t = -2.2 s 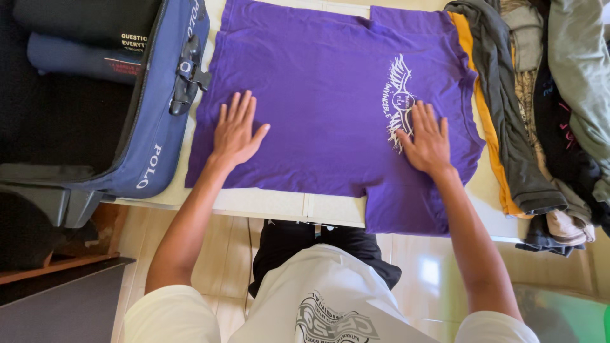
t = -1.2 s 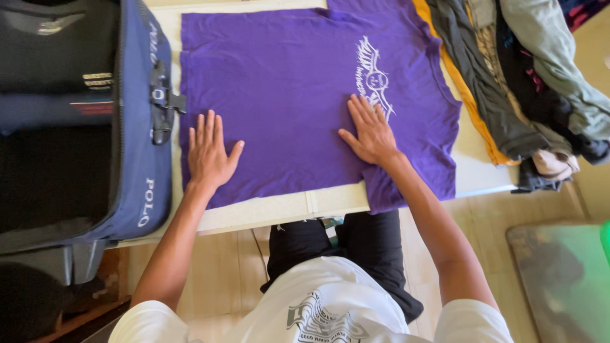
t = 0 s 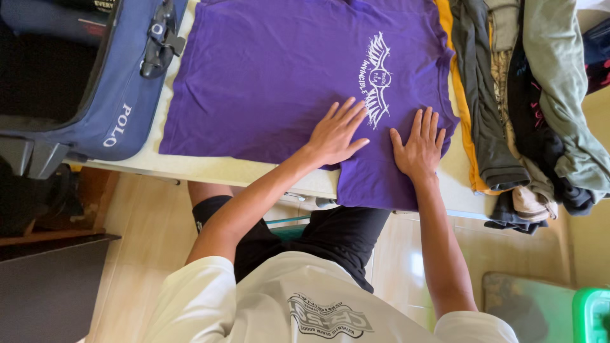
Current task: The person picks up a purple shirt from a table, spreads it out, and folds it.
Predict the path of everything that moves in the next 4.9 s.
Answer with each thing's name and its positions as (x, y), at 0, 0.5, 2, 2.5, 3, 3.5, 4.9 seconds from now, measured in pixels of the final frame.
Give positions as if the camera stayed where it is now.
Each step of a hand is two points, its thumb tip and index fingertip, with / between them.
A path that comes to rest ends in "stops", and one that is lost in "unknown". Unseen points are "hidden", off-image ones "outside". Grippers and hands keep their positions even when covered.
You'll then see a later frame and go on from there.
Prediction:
left hand: (368, 140)/(364, 107) (291, 128)/(283, 97) (363, 189)/(358, 184) (368, 150)/(370, 118) (362, 166)/(362, 124) (368, 161)/(362, 123) (243, 94)/(224, 62)
right hand: (392, 130)/(423, 111) (395, 131)/(426, 111) (443, 184)/(443, 177) (439, 185)/(442, 178) (380, 128)/(395, 104) (416, 140)/(448, 121) (384, 132)/(415, 111)

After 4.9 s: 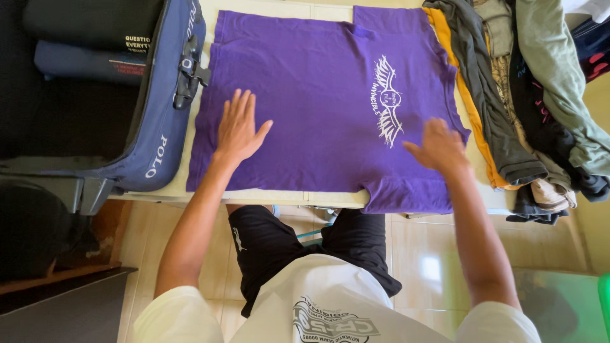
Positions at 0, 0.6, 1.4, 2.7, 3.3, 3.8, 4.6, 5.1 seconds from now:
left hand: (270, 122)/(249, 94) (285, 107)/(273, 81) (286, 108)/(273, 82) (317, 53)/(307, 32) (263, 50)/(248, 32) (264, 52)/(247, 28) (261, 45)/(243, 23) (304, 74)/(294, 49)
right hand: (404, 145)/(430, 123) (316, 115)/(322, 86) (410, 97)/(430, 76) (394, 59)/(411, 38) (392, 56)/(409, 34) (346, 58)/(358, 35) (401, 58)/(424, 40) (340, 81)/(346, 56)

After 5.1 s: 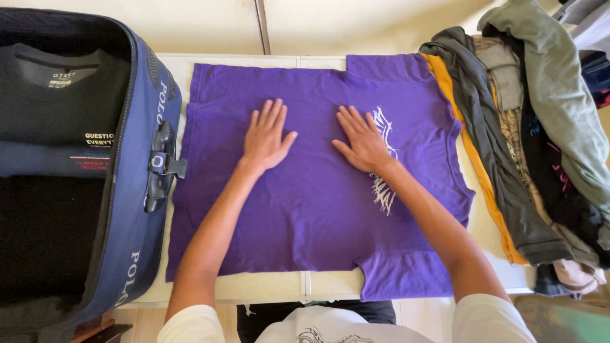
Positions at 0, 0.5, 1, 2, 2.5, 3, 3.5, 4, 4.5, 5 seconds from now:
left hand: (295, 132)/(282, 105) (235, 125)/(211, 102) (331, 183)/(317, 152) (238, 184)/(215, 155) (237, 182)/(214, 154) (326, 226)/(314, 193) (261, 228)/(244, 196) (256, 229)/(236, 196) (256, 227)/(235, 193) (283, 245)/(286, 225)
right hand: (334, 142)/(341, 112) (410, 132)/(430, 109) (352, 182)/(363, 152) (320, 207)/(328, 172) (375, 214)/(390, 179) (384, 213)/(401, 181) (388, 213)/(404, 181) (416, 217)/(436, 187) (450, 222)/(473, 196) (483, 250)/(484, 243)

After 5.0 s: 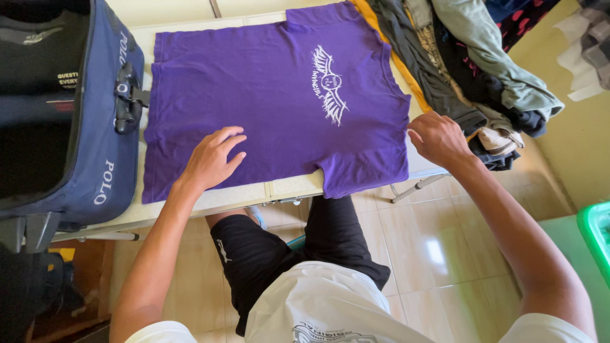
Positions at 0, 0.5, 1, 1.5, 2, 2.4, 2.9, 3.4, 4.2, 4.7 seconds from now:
left hand: (243, 154)/(242, 137) (303, 152)/(300, 147) (350, 184)/(346, 175) (339, 190)/(342, 180) (342, 181)/(342, 179) (339, 180)/(339, 176) (338, 174)/(338, 171) (331, 151)/(336, 141) (316, 129)/(313, 126) (315, 145)/(312, 135)
right hand: (410, 133)/(410, 128) (411, 151)/(408, 145) (410, 180)/(407, 167) (410, 176)/(412, 172) (412, 173)/(412, 168) (413, 170)/(412, 164) (414, 158)/(413, 153) (409, 133)/(403, 128) (380, 107)/(376, 101) (377, 148)/(377, 137)

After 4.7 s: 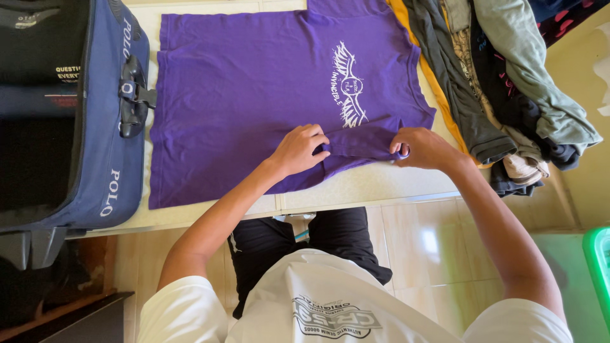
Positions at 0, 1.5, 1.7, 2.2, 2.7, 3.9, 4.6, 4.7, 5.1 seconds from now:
left hand: (329, 155)/(326, 144) (328, 162)/(323, 158) (332, 171)/(327, 166) (333, 175)/(332, 170) (334, 175)/(334, 169) (341, 149)/(332, 128) (349, 161)/(327, 126) stops
right hand: (396, 164)/(396, 151) (403, 130)/(406, 118) (416, 134)/(420, 122) (424, 143)/(427, 137) (428, 153)/(424, 139) (362, 142)/(358, 134) (404, 140)/(419, 116) (390, 132)/(400, 104) (349, 128)/(350, 98)

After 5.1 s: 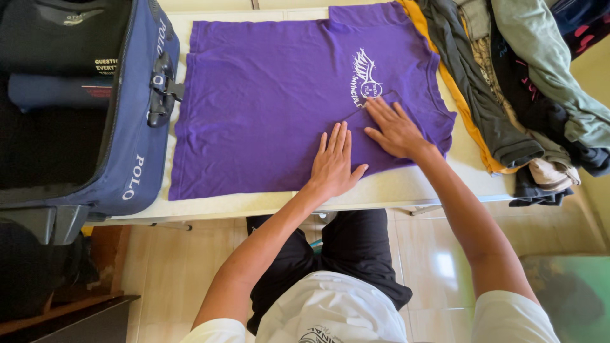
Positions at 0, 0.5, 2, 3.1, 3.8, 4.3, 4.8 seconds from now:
left hand: (365, 166)/(345, 129) (366, 165)/(346, 129) (363, 165)/(341, 129) (238, 162)/(201, 142) (361, 180)/(342, 140) (352, 162)/(332, 129) (241, 142)/(215, 117)
right hand: (367, 131)/(368, 102) (370, 115)/(381, 86) (402, 148)/(417, 119) (403, 152)/(417, 121) (364, 146)/(367, 115) (390, 130)/(398, 103) (390, 131)/(399, 104)

